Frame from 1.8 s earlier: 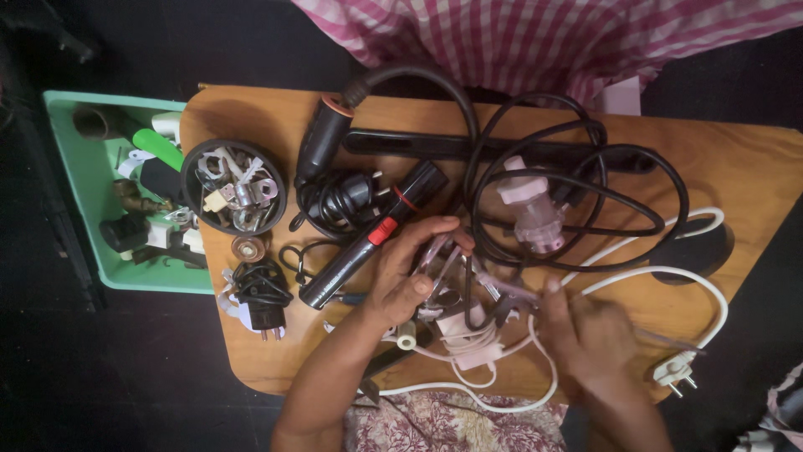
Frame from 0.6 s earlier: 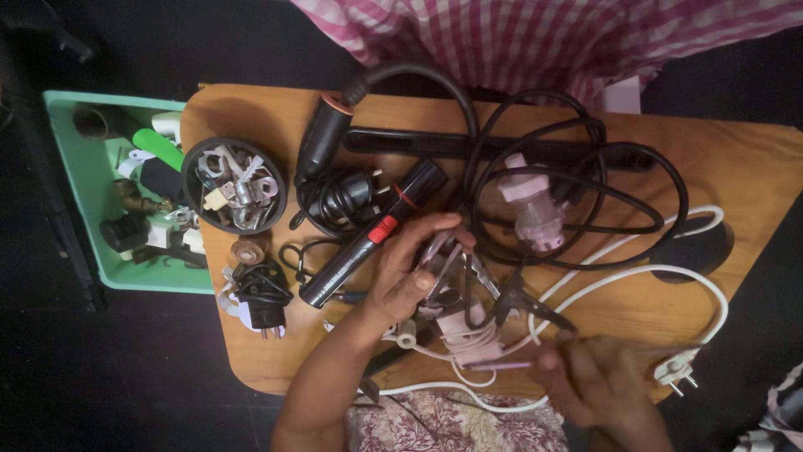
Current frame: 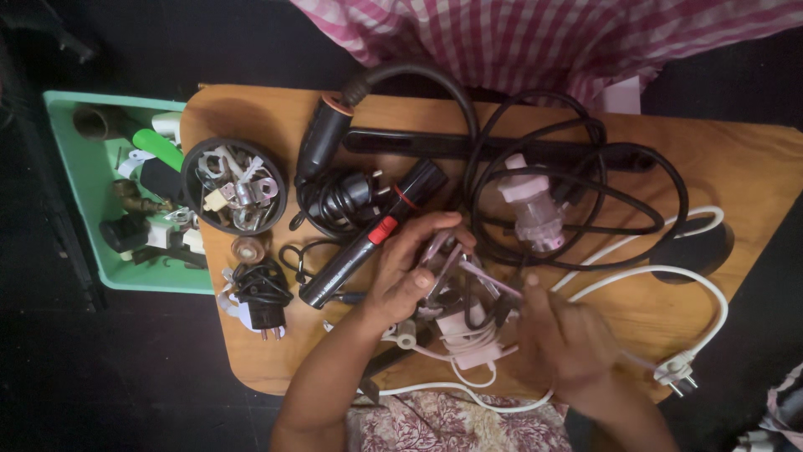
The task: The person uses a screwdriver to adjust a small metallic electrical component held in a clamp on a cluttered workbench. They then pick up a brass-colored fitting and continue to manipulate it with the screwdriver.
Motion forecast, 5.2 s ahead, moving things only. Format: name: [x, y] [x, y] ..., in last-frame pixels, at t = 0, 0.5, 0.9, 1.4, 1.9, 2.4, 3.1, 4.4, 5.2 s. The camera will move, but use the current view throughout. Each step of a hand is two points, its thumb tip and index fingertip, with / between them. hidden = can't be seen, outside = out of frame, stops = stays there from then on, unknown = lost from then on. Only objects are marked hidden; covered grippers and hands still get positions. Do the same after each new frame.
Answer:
long thin metal rod tool: [562, 318] [573, 370] [585, 365] [588, 391] [545, 385] [520, 389] [556, 339] [591, 294] [589, 312]
left hand: [426, 279]/[455, 218] [419, 282]/[452, 221] [436, 293]/[465, 232] [405, 271]/[452, 224] [400, 277]/[453, 227] [410, 276]/[461, 234] [405, 270]/[453, 223] [431, 293]/[458, 223] [434, 288]/[462, 232]
right hand: [536, 304]/[537, 280] [554, 371]/[520, 317] [534, 360]/[509, 308] [544, 381]/[550, 347] [520, 391]/[511, 354] [497, 380]/[502, 354] [496, 341]/[496, 328] [476, 304]/[480, 300] [493, 317]/[485, 311]

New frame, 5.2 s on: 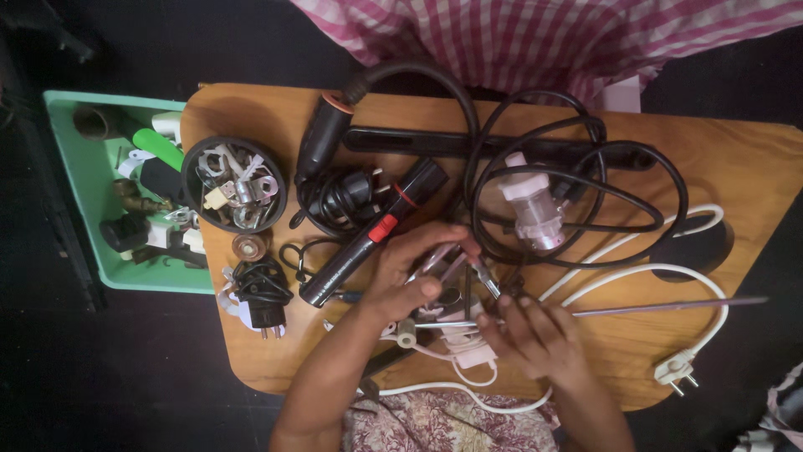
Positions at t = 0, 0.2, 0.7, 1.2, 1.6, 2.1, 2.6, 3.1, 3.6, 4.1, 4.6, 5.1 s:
long thin metal rod tool: [590, 313] [571, 322] [567, 315] [597, 337] [596, 324] [582, 313] [621, 326] [587, 324] [577, 386] [541, 381] [541, 386] [514, 389]
left hand: [435, 289]/[463, 233] [436, 289]/[463, 232] [440, 308]/[458, 224] [455, 296]/[460, 221] [454, 294]/[460, 220] [462, 291]/[450, 236] [458, 292]/[450, 239] [458, 293]/[452, 227] [439, 289]/[454, 224] [428, 307]/[462, 237] [429, 311]/[461, 236] [434, 319]/[468, 243]
right hand: [494, 318]/[486, 312] [500, 316]/[503, 306] [519, 302]/[519, 290] [543, 322]/[573, 326] [558, 297]/[560, 296] [550, 285]/[561, 274] [592, 304]/[604, 294] [544, 302]/[544, 293] [542, 398]/[543, 361] [524, 368]/[519, 343] [531, 399]/[514, 337] [505, 368]/[498, 346]

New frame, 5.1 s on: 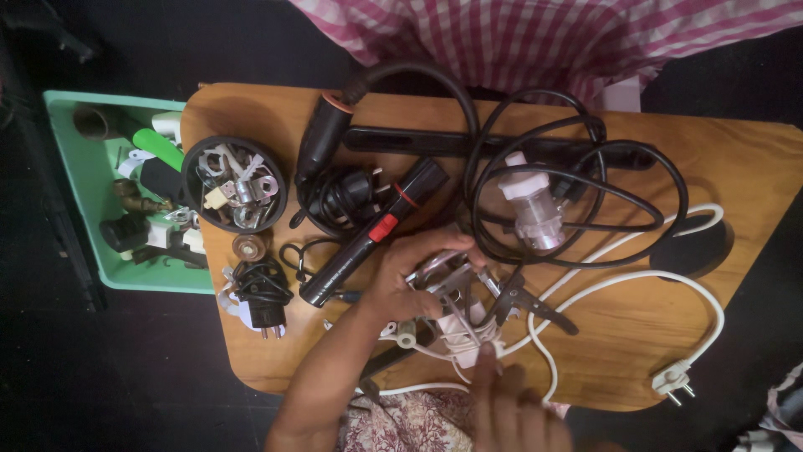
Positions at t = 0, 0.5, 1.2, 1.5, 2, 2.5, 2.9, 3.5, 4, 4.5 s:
silver padlock: [443, 272] [437, 264] [440, 267] [441, 267] [444, 269] [425, 267] [427, 275] [437, 290] [427, 272] [434, 265]
long thin metal rod tool: [514, 389] [509, 386] [503, 389] [511, 395] [517, 386] [526, 377] [532, 373] [570, 387] [565, 310] [564, 298]
clear pink device with black cord: [533, 206] [533, 206] [533, 206] [533, 206] [533, 206] [533, 206] [533, 206] [533, 206] [533, 206] [510, 214]
left hand: [434, 318]/[469, 243] [421, 293]/[450, 223] [430, 298]/[457, 228] [424, 294]/[461, 228] [437, 303]/[469, 234] [423, 306]/[434, 232] [437, 323]/[443, 247] [458, 337]/[456, 263] [421, 306]/[434, 238] [423, 298]/[440, 225]
right hand: [506, 368]/[499, 346] [501, 365]/[482, 341] [489, 378]/[492, 352] [518, 393]/[509, 371] [504, 380]/[499, 353] [495, 360]/[501, 324] [488, 351]/[508, 326] [546, 385]/[540, 343] [540, 330]/[530, 291] [633, 216]/[635, 192]

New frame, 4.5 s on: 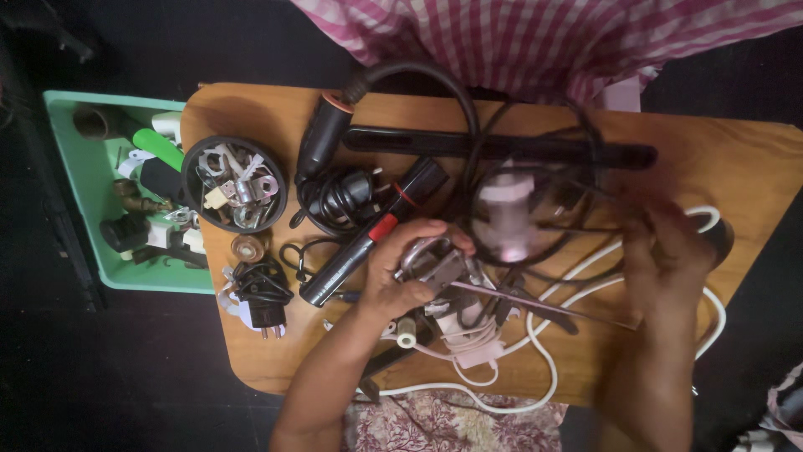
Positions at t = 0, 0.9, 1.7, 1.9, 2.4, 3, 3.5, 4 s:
silver padlock: [434, 265] [687, 282] [671, 195] [661, 205] [669, 214] stops
black flashlight with red switch: [374, 232] [374, 232] [374, 232] [374, 231] [383, 232] [389, 247] [393, 248] [377, 238]
left hand: [423, 298]/[440, 225] [610, 367]/[655, 313] [429, 236]/[423, 201] [413, 247]/[408, 215] [379, 233]/[370, 200] [411, 249]/[383, 232] [377, 274]/[392, 240] [210, 299]/[198, 277]
right hand: [632, 216]/[635, 191] [609, 306]/[668, 268] [647, 226]/[664, 208] [668, 240]/[684, 197] [480, 284]/[485, 262] [492, 275]/[521, 250] [480, 306]/[487, 286] [504, 278]/[517, 269]

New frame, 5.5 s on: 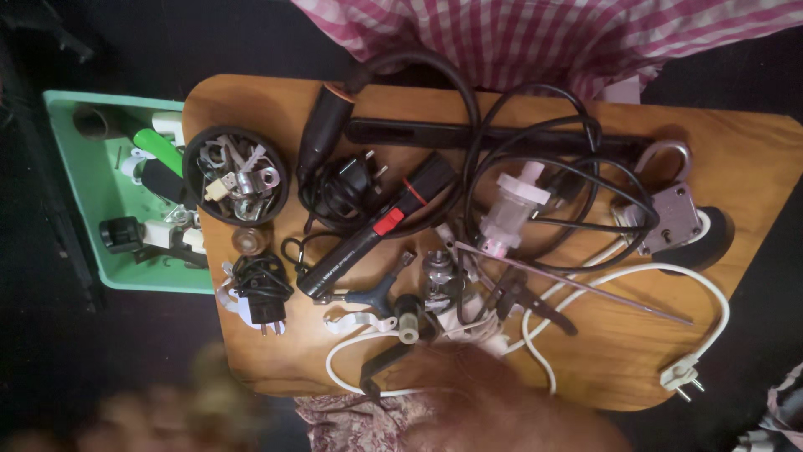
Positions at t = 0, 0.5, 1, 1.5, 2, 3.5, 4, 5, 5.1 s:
long thin metal rod tool: [573, 284] [573, 284] [573, 284] [589, 313] [575, 308] stops
brass tap fitting: [216, 395] [485, 379] [367, 326] [348, 311] [328, 295] [342, 310] [347, 312] [370, 328] [376, 333]
dark bent hex key: [460, 299] hidden hidden hidden hidden [420, 384] [424, 373] [433, 348] [437, 356]
left hand: [123, 447]/[110, 388] outside/[426, 328] [338, 340]/[380, 313] [292, 302]/[367, 308] [296, 320]/[326, 315] [271, 303]/[347, 311] [275, 307]/[347, 313] [369, 364]/[378, 354] [372, 371]/[390, 350]
right hand: [441, 393]/[441, 366] [503, 394]/[464, 383] [513, 319]/[525, 300] [541, 318]/[548, 306] [543, 304]/[548, 285] [452, 404]/[454, 392] [471, 414]/[474, 404] [431, 380]/[430, 351] [451, 384]/[437, 354]

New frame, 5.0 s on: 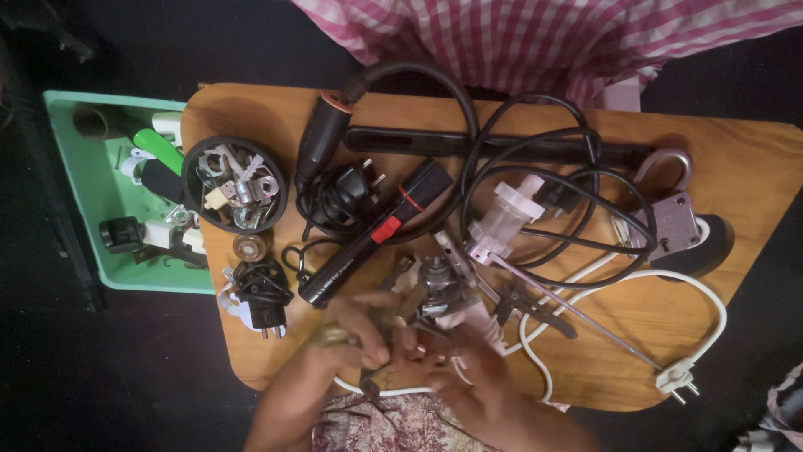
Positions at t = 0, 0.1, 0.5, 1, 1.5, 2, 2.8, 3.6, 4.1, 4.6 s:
brass tap fitting: [364, 331] [370, 337] [337, 313] [369, 335] [357, 352] [404, 408] [414, 227] [404, 242] [408, 261] [403, 249]
dark bent hex key: [429, 349] [433, 357] [418, 432] [402, 406] [406, 340] hidden hidden hidden [450, 341] hidden
left hand: [364, 365]/[374, 355] [367, 372]/[385, 352] [270, 311]/[332, 310] [350, 372]/[385, 358] [331, 372]/[367, 361] [399, 430]/[439, 384] [424, 264]/[435, 184] [425, 276]/[426, 200] [427, 293]/[433, 226] [423, 281]/[434, 218]
right hand: [427, 380]/[426, 352] [447, 384]/[434, 355] [482, 420]/[472, 403] [436, 414]/[437, 415] [452, 374]/[440, 357] [498, 368]/[505, 345] [473, 257]/[494, 241] [480, 288]/[493, 282] [474, 307]/[480, 299] [462, 284]/[482, 283]

